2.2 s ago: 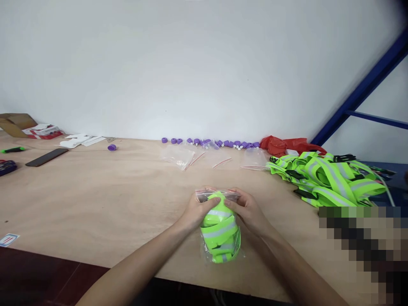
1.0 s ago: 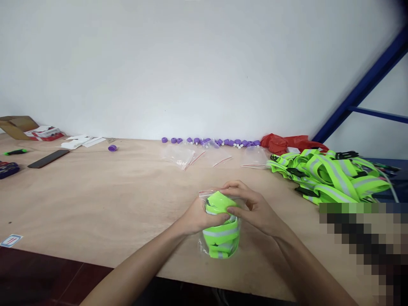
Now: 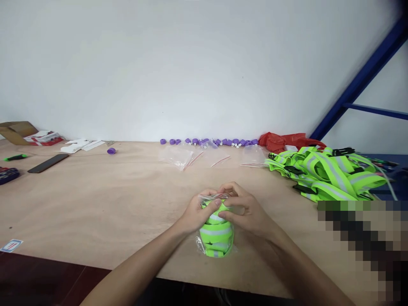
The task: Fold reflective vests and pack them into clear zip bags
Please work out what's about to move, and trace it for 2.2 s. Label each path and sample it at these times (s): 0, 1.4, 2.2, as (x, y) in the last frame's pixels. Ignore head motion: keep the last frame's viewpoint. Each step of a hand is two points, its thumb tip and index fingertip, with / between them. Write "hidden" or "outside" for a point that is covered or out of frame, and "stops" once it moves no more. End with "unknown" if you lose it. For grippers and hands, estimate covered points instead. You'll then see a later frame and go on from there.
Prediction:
left hand: (222, 199)/(223, 198) (218, 194)/(216, 196) (215, 193)/(210, 200)
right hand: (218, 212)/(220, 214) (222, 196)/(222, 199) (226, 195)/(228, 200)

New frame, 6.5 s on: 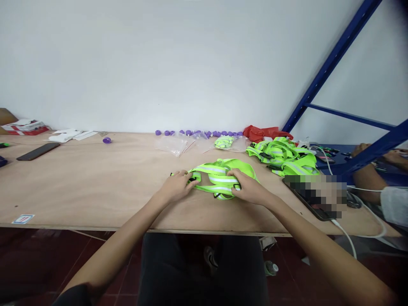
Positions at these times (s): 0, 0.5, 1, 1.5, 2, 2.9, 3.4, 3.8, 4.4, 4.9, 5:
neon green reflective strap vest: (217, 178) (213, 179) (227, 183) (217, 170) (188, 178) (226, 136) (218, 138) (222, 170) (211, 182) (212, 169) (220, 174)
left hand: (198, 180)/(195, 179) (188, 187)/(178, 180) (162, 168)/(168, 162) (167, 175)/(167, 160) (176, 145)/(173, 145) (149, 149)/(144, 151) (120, 115)/(119, 121) (147, 165)/(134, 171) (195, 192)/(193, 174) (191, 147)/(187, 161) (176, 132)/(175, 148)
right hand: (233, 188)/(226, 176) (239, 199)/(237, 191) (294, 136)/(292, 144) (309, 106)/(311, 112) (209, 181)/(203, 162) (314, 100)/(299, 106) (281, 106)/(253, 136) (242, 159)/(242, 159) (235, 171)/(235, 170) (256, 185)/(249, 180) (271, 175)/(264, 171)

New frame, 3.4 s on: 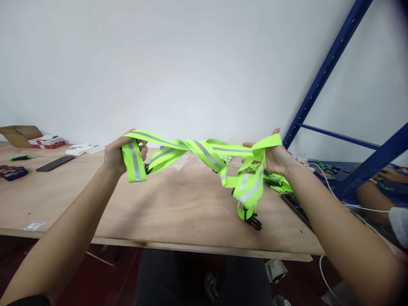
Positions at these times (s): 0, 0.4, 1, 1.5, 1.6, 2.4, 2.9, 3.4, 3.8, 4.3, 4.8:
neon green reflective strap vest: (210, 155) (217, 182) (208, 194) (207, 181) (213, 185) (214, 191) (215, 191) (202, 186) (208, 193) (211, 192) (215, 183)
left hand: (135, 136)/(134, 140) (152, 177)/(140, 183) (195, 204)/(193, 187) (191, 162)/(187, 174) (179, 149)/(177, 162) (170, 168)/(174, 155) (146, 226)/(148, 211) (128, 166)/(127, 156) (210, 162)/(198, 141) (203, 156)/(203, 150) (236, 239)/(247, 213)
right hand: (267, 128)/(247, 153) (237, 173)/(239, 174) (233, 185)/(233, 184) (252, 199)/(246, 195) (265, 189)/(260, 186) (270, 195)/(269, 180) (278, 200)/(281, 195) (270, 214)/(265, 204) (205, 163)/(201, 142) (201, 161)/(198, 147) (223, 111)/(223, 122)

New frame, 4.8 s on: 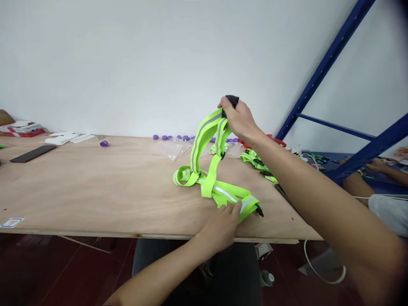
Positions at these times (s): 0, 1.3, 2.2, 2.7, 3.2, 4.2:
neon green reflective strap vest: (212, 177) (258, 163) (242, 160) (230, 147) (235, 156) (205, 181)
left hand: (230, 229)/(242, 204) (151, 160)/(150, 156) (156, 144)/(152, 153) (106, 127)/(108, 125) (123, 129)/(120, 122) (160, 190)/(167, 176)
right hand: (222, 94)/(221, 109) (343, 101)/(332, 109) unknown

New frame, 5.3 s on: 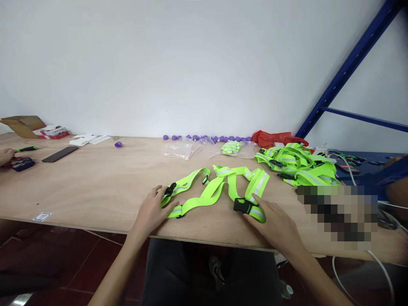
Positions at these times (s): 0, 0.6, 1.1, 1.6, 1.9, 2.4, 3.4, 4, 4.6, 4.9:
neon green reflective strap vest: (217, 184) (220, 183) (217, 191) (211, 193) (213, 194) (220, 197) (220, 199) (220, 198) (216, 203) (215, 202)
left hand: (175, 200)/(169, 186) (132, 185)/(138, 178) (112, 170)/(113, 167) (146, 177)/(141, 168) (177, 193)/(178, 183) (208, 219)/(208, 197) (210, 216)/(210, 201) (199, 230)/(199, 198) (166, 204)/(165, 200) (169, 197)/(168, 196)

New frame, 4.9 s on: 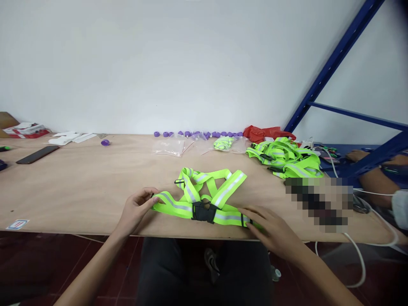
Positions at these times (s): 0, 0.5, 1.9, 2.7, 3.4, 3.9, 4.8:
neon green reflective strap vest: (207, 198) (210, 196) (215, 202) (213, 205) (217, 204) (218, 206) (218, 208)
left hand: (160, 196)/(159, 195) (160, 188)/(161, 185) (157, 221)/(167, 215) (158, 217)/(161, 202) (170, 231)/(178, 215) (218, 251)/(226, 222) (218, 255)/(226, 223)
right hand: (247, 226)/(236, 211) (266, 212)/(256, 203) (269, 222)/(265, 214) (261, 229)/(260, 213) (266, 223)/(260, 212) (232, 172)/(230, 171) (211, 174)/(208, 171)

